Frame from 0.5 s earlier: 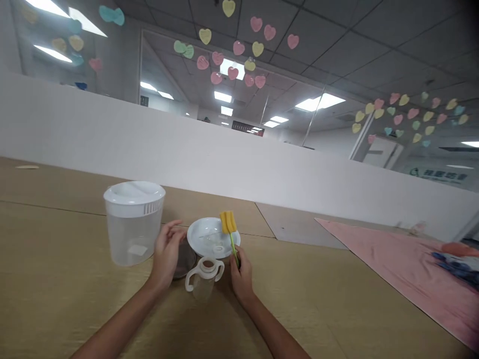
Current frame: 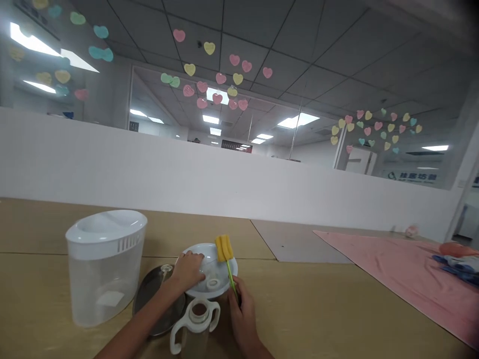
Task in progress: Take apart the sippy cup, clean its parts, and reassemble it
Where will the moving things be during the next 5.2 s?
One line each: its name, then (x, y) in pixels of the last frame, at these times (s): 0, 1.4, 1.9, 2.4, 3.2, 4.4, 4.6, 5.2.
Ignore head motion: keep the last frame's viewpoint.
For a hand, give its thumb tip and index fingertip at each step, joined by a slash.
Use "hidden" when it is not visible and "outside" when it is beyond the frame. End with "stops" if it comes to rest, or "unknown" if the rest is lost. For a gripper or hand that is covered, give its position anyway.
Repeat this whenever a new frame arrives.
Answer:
yellow sponge brush with green handle: (228, 262) (215, 276) (219, 269) (220, 267) stops
clear dome cap: (201, 267) (198, 252) (158, 279) (156, 285) (151, 280) stops
clear silicone spout: (213, 271) (213, 271) (213, 271) (213, 271) (208, 265) (162, 288) (162, 293) (166, 294)
left hand: (201, 275)/(203, 260) (192, 253)/(209, 244) (155, 279)/(167, 266) (180, 263)/(185, 262) (209, 267)/(212, 259) (159, 287)/(168, 279) (163, 287)/(172, 280) (185, 261)/(190, 261)
right hand: (229, 287)/(227, 278) (222, 299)/(219, 284) (226, 294)/(222, 287) (226, 293)/(223, 287) (229, 289)/(226, 284) (227, 291)/(223, 283) stops

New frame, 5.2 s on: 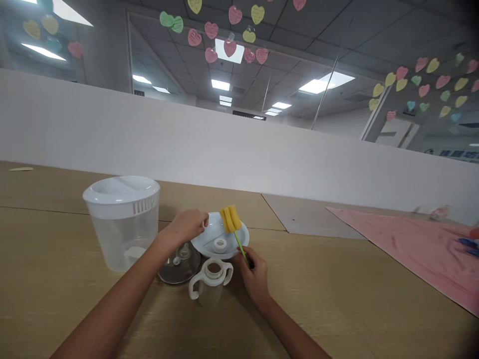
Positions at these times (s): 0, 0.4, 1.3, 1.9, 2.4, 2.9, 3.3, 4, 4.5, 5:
yellow sponge brush with green handle: (236, 232) (234, 233) (242, 231) (241, 230) (240, 231) (239, 231) (240, 231) (245, 229) (258, 226) (233, 238)
clear sippy cup with white handles: (211, 281) (211, 281) (211, 281) (211, 281) (211, 281) (211, 281) (211, 281) (211, 281) (219, 281) (210, 212)
white screw collar ring: (220, 243) (221, 244) (210, 214) (181, 241) (183, 247) (185, 249) (184, 253) stops
left hand: (199, 227)/(205, 228) (223, 247)/(215, 254) (209, 220)/(208, 217) (179, 243)/(180, 239) (183, 249)/(187, 244) (188, 251)/(191, 241) (189, 255)/(190, 243) (236, 302)/(228, 272) (220, 299)/(230, 264) (214, 216)/(224, 197)
right hand: (239, 254)/(236, 251) (239, 255)/(235, 252) (243, 251)/(238, 250) (242, 251)/(238, 251) (242, 252)/(237, 251) (241, 252)/(237, 252) (241, 252)/(237, 252) (245, 251)/(241, 251) (255, 247)/(254, 240) (246, 255)/(242, 243)

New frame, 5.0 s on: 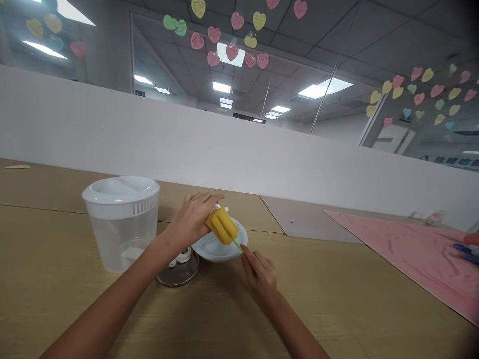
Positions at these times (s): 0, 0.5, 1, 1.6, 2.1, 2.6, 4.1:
yellow sponge brush with green handle: (232, 239) (235, 239) (231, 239) (229, 233) (265, 226) (255, 241) (255, 257)
clear sippy cup with white handles: (210, 213) (202, 209) (202, 209) (200, 206) (218, 215) (243, 300) (222, 278)
left hand: (213, 218)/(223, 199) (213, 218)/(228, 213) (214, 220)/(227, 219) (210, 216)/(226, 214) (223, 227)/(228, 200) (249, 312)/(267, 273) unknown
right hand: (244, 257)/(240, 245) (246, 255)/(243, 243) (242, 256)/(239, 246) (242, 253)/(239, 244) (267, 240)/(263, 241) (259, 251)/(259, 243) (225, 232)/(226, 231)

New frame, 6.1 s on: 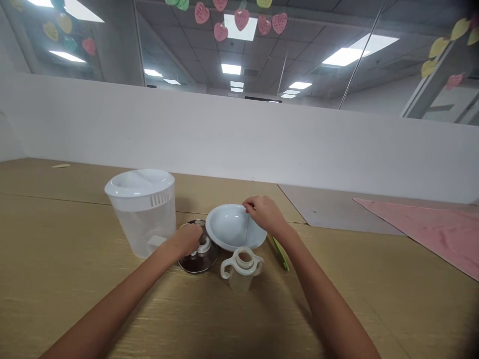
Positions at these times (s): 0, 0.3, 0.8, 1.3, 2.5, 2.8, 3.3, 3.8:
clear silicone spout: hidden hidden (194, 245) (194, 245) (213, 234) (220, 241) stops
thin wire straw brush: (249, 216) (246, 218) (245, 212) (244, 212) (259, 195) (240, 200) (236, 199) (226, 207)
left hand: (200, 240)/(204, 238) (199, 240)/(196, 246) (198, 242)/(196, 248) (197, 247)/(200, 251) (214, 233)/(223, 225) (220, 241)/(227, 235) (223, 238)/(225, 243) (223, 240)/(226, 246)
right hand: (249, 206)/(244, 211) (246, 207)/(241, 212) (246, 206)/(241, 212) (246, 206)/(241, 213) (255, 195)/(245, 198) (237, 208)/(221, 206) (232, 212)/(213, 212) (225, 219)/(209, 221)

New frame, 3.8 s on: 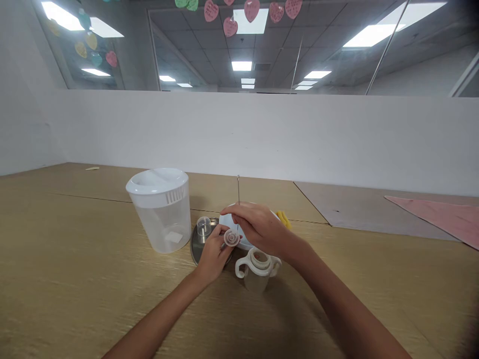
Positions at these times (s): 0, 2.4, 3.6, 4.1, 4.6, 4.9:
thin wire straw brush: (239, 203) hidden (228, 216) (227, 216) (225, 222) hidden

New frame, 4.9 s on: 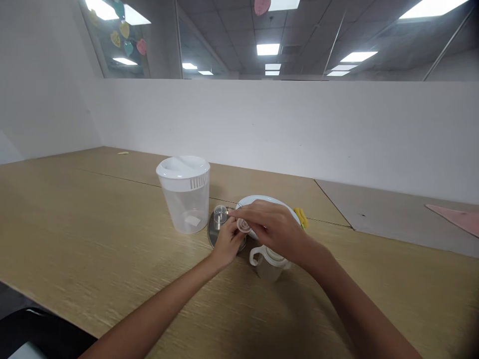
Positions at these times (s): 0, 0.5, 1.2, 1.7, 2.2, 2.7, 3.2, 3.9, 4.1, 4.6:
thin wire straw brush: hidden hidden hidden hidden hidden (269, 213) (287, 185) (270, 207) (269, 208) hidden
left hand: (248, 226)/(249, 234) (248, 227)/(244, 239) (247, 228)/(246, 237) (247, 227)/(245, 237) (250, 227)/(248, 237) (252, 223)/(249, 238) (249, 225)/(257, 225) (253, 230)/(261, 230) (254, 231)/(262, 233) (253, 231)/(258, 235)
right hand: (249, 219)/(227, 216) (248, 221)/(229, 221) (245, 221)/(230, 225) (237, 218)/(246, 228) (252, 214)/(245, 221) (275, 210)/(266, 216) (301, 174)/(294, 188) (280, 201)/(283, 196) (279, 204)/(282, 205) (255, 213)/(249, 216)

